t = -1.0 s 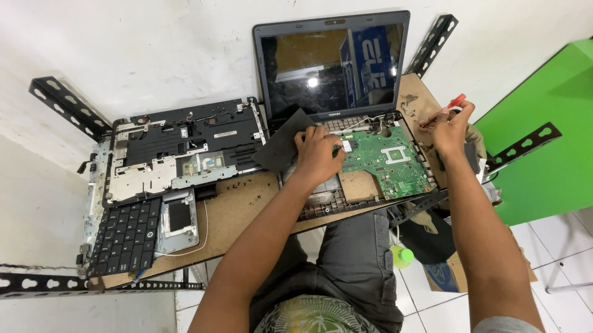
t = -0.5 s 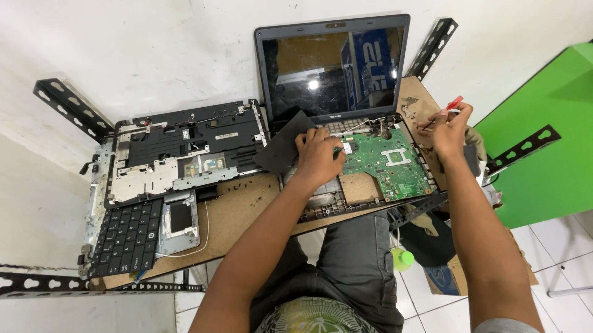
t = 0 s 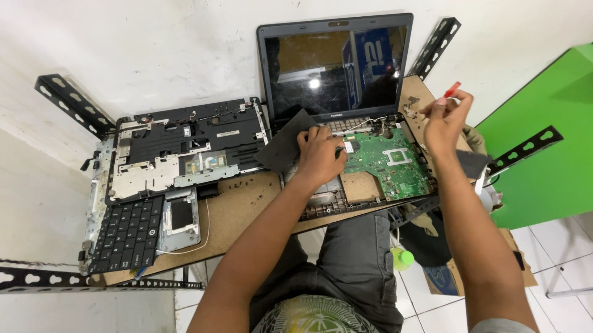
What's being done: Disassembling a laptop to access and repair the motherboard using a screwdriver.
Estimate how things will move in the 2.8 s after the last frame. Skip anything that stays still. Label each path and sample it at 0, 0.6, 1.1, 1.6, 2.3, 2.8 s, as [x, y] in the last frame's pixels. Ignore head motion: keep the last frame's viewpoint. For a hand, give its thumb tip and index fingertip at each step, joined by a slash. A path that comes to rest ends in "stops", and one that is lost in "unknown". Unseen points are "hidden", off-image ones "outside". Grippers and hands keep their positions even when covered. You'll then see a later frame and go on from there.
red-handled screwdriver: [443, 97] [354, 118] [349, 123] stops
left hand: [343, 151]/[342, 148] [338, 147]/[337, 149] [294, 136]/[298, 141] [249, 192]/[257, 197] [232, 195]/[240, 193] [249, 207]/[251, 206]
right hand: [443, 101]/[449, 93] [354, 117]/[359, 114] [350, 121]/[354, 121] stops

